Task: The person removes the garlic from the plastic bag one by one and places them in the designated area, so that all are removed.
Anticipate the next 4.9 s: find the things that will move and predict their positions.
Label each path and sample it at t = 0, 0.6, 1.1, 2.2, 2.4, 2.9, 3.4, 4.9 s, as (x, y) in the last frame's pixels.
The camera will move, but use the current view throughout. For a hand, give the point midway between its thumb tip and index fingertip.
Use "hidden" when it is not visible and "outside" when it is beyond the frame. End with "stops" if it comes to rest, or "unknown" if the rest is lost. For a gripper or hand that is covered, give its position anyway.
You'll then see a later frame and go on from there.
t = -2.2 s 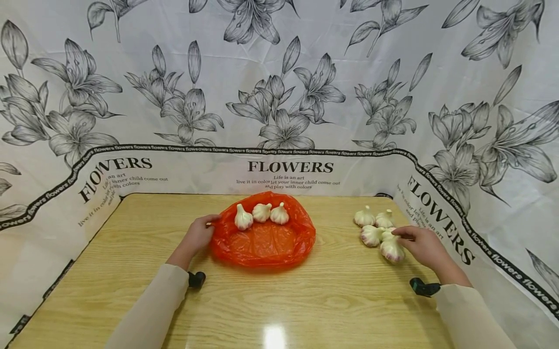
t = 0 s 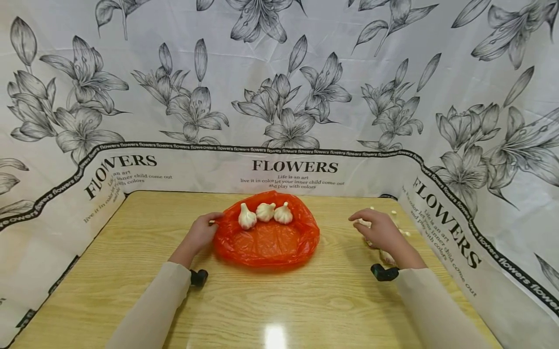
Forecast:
right hand: (359, 222) (337, 214) (321, 208) (302, 201) (298, 201) (292, 203) (291, 207) (301, 201)

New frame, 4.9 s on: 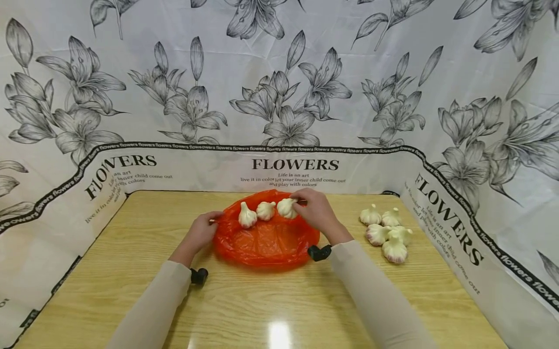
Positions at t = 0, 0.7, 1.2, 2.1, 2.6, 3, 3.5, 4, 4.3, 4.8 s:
white garlic bulb: (287, 208) (305, 204) (320, 206) (340, 211) (347, 215) (352, 219) (354, 223) stops
right hand: (300, 201) (319, 197) (333, 197) (353, 203) (358, 206) (363, 209) (367, 213) stops

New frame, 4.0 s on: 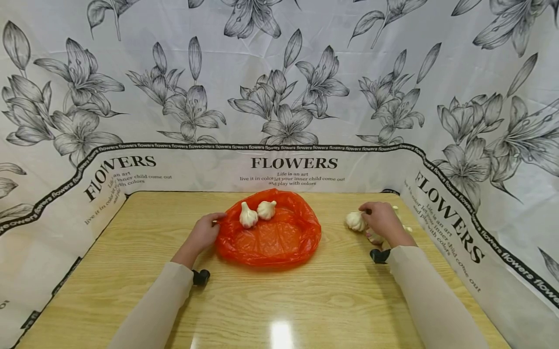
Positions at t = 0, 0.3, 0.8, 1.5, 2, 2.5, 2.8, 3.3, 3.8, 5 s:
right hand: (368, 212) (369, 212) (368, 212) (356, 208) (340, 204) (323, 203) (313, 202) (300, 203) (290, 201) (276, 204)

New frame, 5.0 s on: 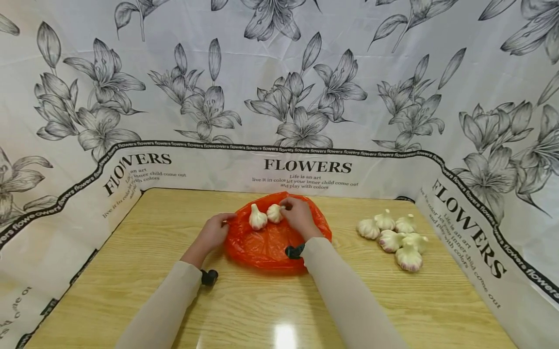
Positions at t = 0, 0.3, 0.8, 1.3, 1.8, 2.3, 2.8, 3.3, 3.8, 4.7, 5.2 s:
white garlic bulb: (275, 213) (275, 214) (277, 216) (283, 216) (290, 218) (300, 217) (311, 219) (326, 222) (342, 227) (364, 234) (369, 240)
right hand: (288, 207) (288, 208) (290, 208) (295, 208) (302, 209) (312, 209) (324, 210) (339, 213) (356, 218) (377, 226) (382, 230)

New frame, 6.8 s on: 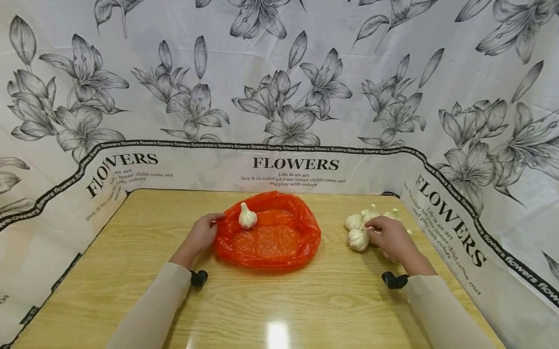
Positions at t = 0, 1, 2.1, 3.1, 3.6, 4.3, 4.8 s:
right hand: (374, 228) (352, 219) (320, 211) (288, 208) (274, 206) (260, 206) (251, 205)

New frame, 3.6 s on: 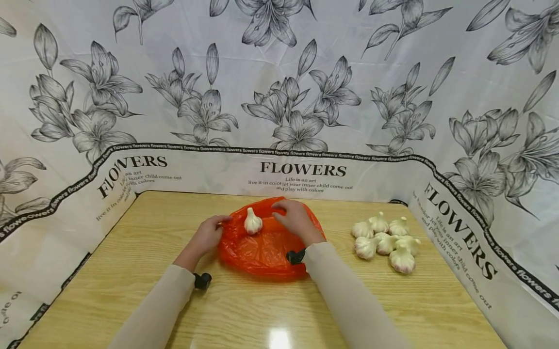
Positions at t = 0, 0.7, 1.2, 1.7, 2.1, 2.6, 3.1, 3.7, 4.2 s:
white garlic bulb: (253, 224) (253, 224) (253, 224) (252, 225) (256, 223) (264, 223) (281, 222) (303, 225) (320, 227)
right hand: (281, 210) (267, 210) (258, 209) (256, 210) (260, 211) (269, 211) (286, 211) (309, 214) (327, 216)

